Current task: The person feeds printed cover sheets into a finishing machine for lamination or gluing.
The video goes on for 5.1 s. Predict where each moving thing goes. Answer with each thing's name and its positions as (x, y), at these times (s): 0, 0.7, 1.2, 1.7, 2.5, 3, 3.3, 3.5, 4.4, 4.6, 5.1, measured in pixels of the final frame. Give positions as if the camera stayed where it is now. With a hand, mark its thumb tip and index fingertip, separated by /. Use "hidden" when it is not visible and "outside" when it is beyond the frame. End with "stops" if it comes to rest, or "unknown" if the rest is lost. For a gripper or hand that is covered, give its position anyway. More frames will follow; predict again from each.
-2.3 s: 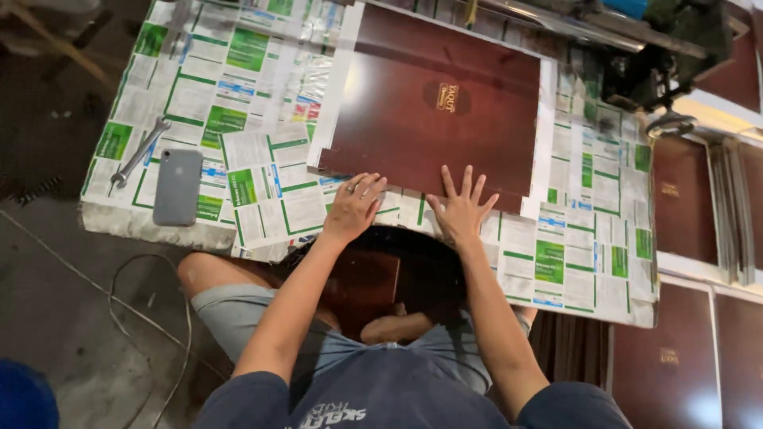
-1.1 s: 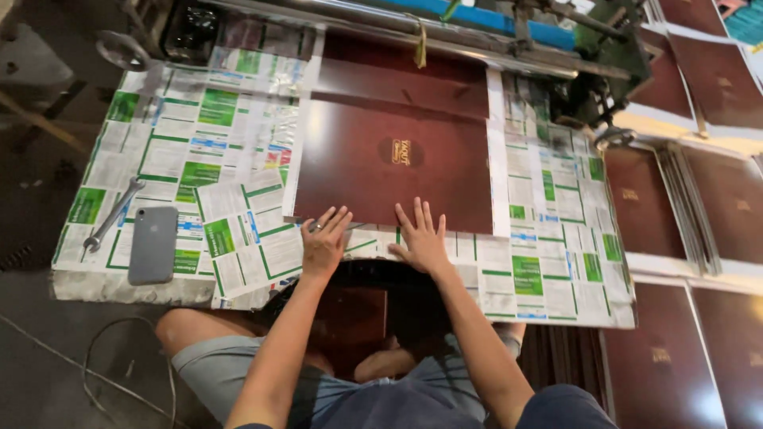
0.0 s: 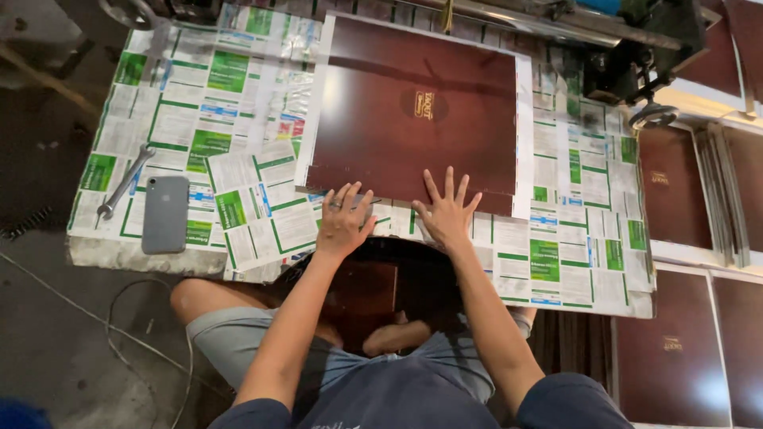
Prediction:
maroon printed cover sheet: (417, 110) (423, 50) (429, 39) hidden hidden hidden hidden hidden hidden hidden hidden
maroon printed cover sheet: (403, 191) (403, 191) (403, 191) (425, 116) (419, 90) (424, 44) (424, 43) (424, 43) hidden hidden hidden
maroon printed cover sheet: hidden hidden hidden (414, 143) (414, 143) (414, 143) (414, 143) (414, 143) (420, 119) (419, 106) (424, 61)
left hand: (373, 216)/(369, 192) (372, 215)/(371, 189) (367, 212)/(363, 184) (376, 218)/(374, 190) (383, 224)/(375, 190) (382, 221)/(375, 188) (381, 223)/(373, 190) (376, 229)/(370, 193) (370, 239)/(375, 200) stops
right hand: (415, 204)/(429, 171) (410, 134)/(428, 104) (403, 201)/(425, 165) (440, 193)/(431, 174) (414, 184)/(431, 151) (418, 128)/(435, 98) (399, 189)/(419, 149) (422, 223)/(432, 188) (432, 200)/(431, 173) (416, 201)/(433, 170) (424, 151)/(442, 120)

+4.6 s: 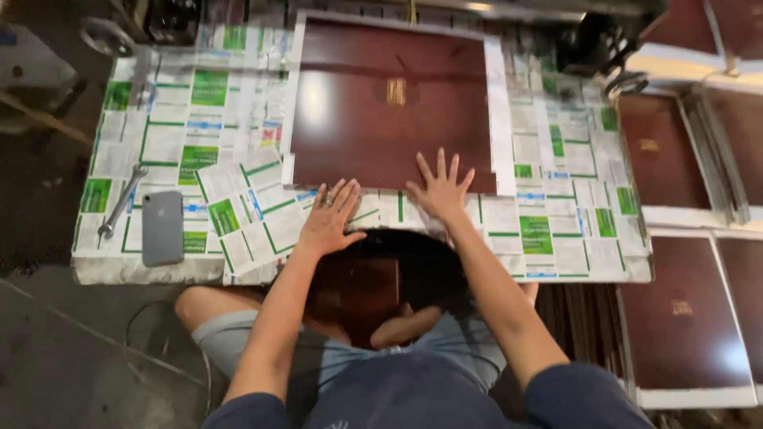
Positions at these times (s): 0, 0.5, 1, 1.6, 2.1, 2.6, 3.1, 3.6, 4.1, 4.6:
maroon printed cover sheet: (393, 95) (394, 52) (393, 35) hidden hidden hidden hidden hidden hidden hidden
maroon printed cover sheet: (391, 175) (391, 175) (391, 175) (409, 97) (400, 84) (397, 44) (398, 36) hidden hidden hidden
maroon printed cover sheet: hidden hidden hidden (393, 149) (393, 149) (393, 149) (393, 149) (415, 95) (389, 84) (393, 36)
right hand: (406, 190)/(418, 158) (407, 140)/(421, 109) (396, 194)/(413, 153) (444, 160)/(430, 140) (412, 175)/(423, 144) (408, 127)/(423, 97) (421, 202)/(421, 166) (449, 149)/(437, 136) (411, 183)/(422, 151) (405, 137)/(419, 106)

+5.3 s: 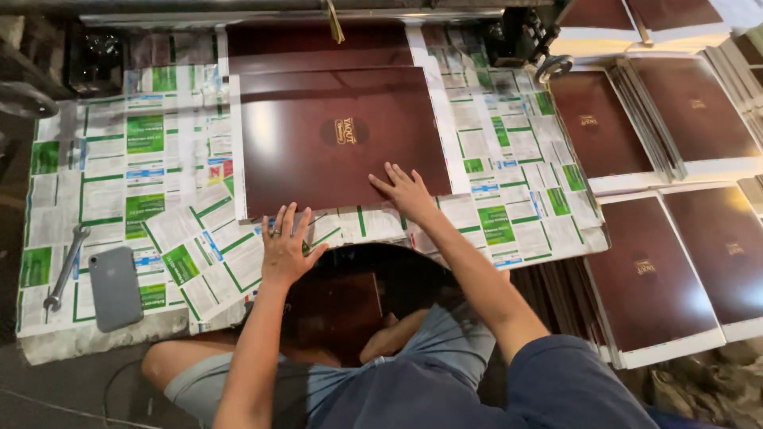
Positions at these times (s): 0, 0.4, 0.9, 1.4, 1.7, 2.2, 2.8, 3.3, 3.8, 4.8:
maroon printed cover sheet: (341, 137) (342, 108) (330, 106) (323, 66) (321, 52) (318, 42) hidden hidden hidden hidden
maroon printed cover sheet: hidden (332, 179) (332, 179) (332, 179) (332, 179) (332, 179) (321, 118) (315, 97) (312, 52) hidden
maroon printed cover sheet: hidden hidden hidden hidden hidden hidden (346, 187) (346, 187) (346, 187) (327, 112)
right hand: (382, 202)/(370, 173) (389, 160)/(376, 145) (366, 197)/(373, 162) (356, 154)/(365, 118) (349, 148)/(361, 112) (376, 203)/(366, 168) (368, 203)/(372, 171) (362, 180)/(371, 151) (353, 150)/(365, 115) (371, 195)/(365, 170)

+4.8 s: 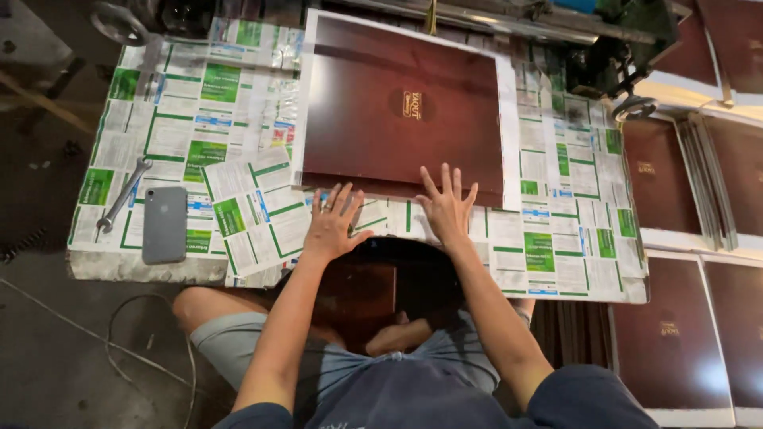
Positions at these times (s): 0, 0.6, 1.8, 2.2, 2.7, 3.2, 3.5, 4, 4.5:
maroon printed cover sheet: (405, 105) (401, 71) (409, 21) hidden hidden hidden hidden hidden hidden
maroon printed cover sheet: (396, 188) (396, 188) (417, 103) (409, 104) (414, 60) (422, 39) (422, 39) hidden hidden
maroon printed cover sheet: hidden hidden (399, 169) (399, 169) (399, 169) (399, 169) (416, 126) (417, 107) (418, 77)
right hand: (420, 195)/(422, 170) (406, 168)/(419, 137) (444, 172)/(433, 152) (410, 194)/(423, 161) (409, 148)/(425, 116) (404, 209)/(419, 169) (426, 200)/(420, 172) (416, 202)/(428, 169) (412, 171)/(427, 139)

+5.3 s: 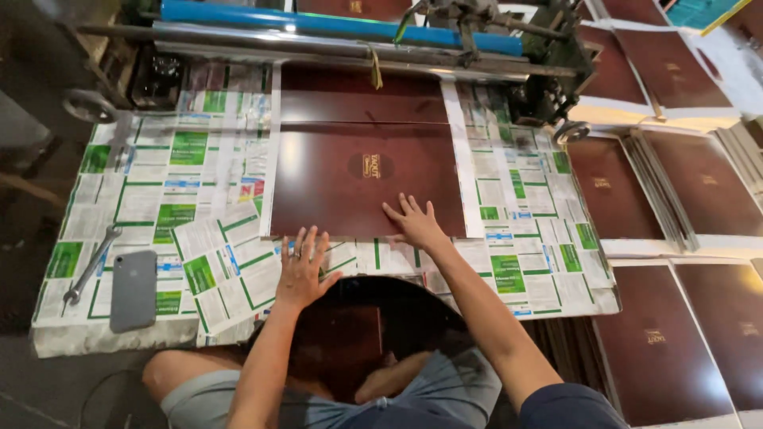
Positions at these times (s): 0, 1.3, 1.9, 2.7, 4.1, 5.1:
maroon printed cover sheet: (368, 176) (357, 116) (362, 98) hidden hidden hidden
maroon printed cover sheet: hidden (363, 184) (363, 184) (365, 155) (356, 103) (355, 71)
maroon printed cover sheet: hidden hidden hidden (360, 205) (360, 205) (361, 163)
right hand: (390, 238)/(383, 199) (372, 199)/(383, 167) (371, 244)/(379, 204) (377, 243)/(383, 213) (372, 176)/(387, 150) (397, 227)/(381, 201)

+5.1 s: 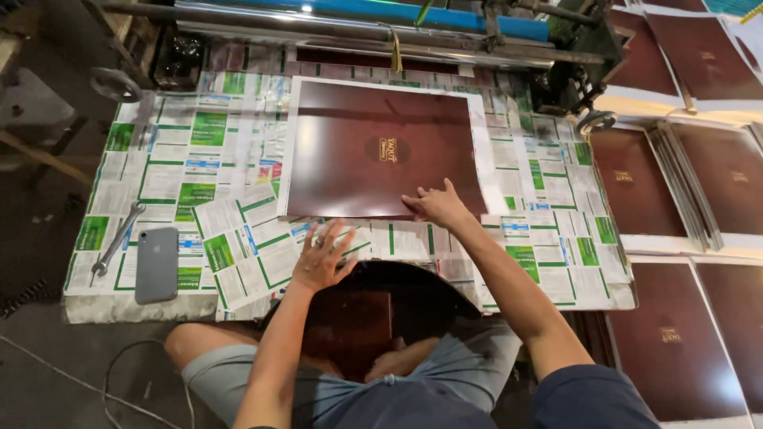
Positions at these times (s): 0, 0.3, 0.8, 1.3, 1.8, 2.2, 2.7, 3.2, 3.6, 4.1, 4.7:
maroon printed cover sheet: (384, 150) (390, 130) (366, 135) (365, 99) (370, 80) (370, 80) hidden hidden hidden hidden hidden
maroon printed cover sheet: hidden (365, 183) (365, 183) (365, 183) (365, 183) (369, 159) (357, 150) (370, 110) (371, 82) (371, 83) hidden
maroon printed cover sheet: hidden hidden hidden hidden hidden (372, 204) (372, 204) (372, 204) (372, 204) (372, 155) (381, 155)
left hand: (353, 259)/(350, 227) (355, 255)/(343, 218) (353, 260)/(337, 222) (354, 259)/(338, 222) (355, 260)/(340, 223) (354, 261)/(341, 223) (352, 257)/(330, 220) (353, 259)/(333, 220) (354, 260)/(334, 220) stops
right hand: (416, 219)/(401, 192) (431, 204)/(413, 184) (393, 217)/(403, 186) (388, 176)/(401, 145) (390, 235)/(399, 193) (424, 195)/(404, 185) (390, 228)/(398, 197) (392, 185)/(403, 155) (382, 199)/(398, 164) (412, 210)/(394, 199) (396, 237)/(405, 207)

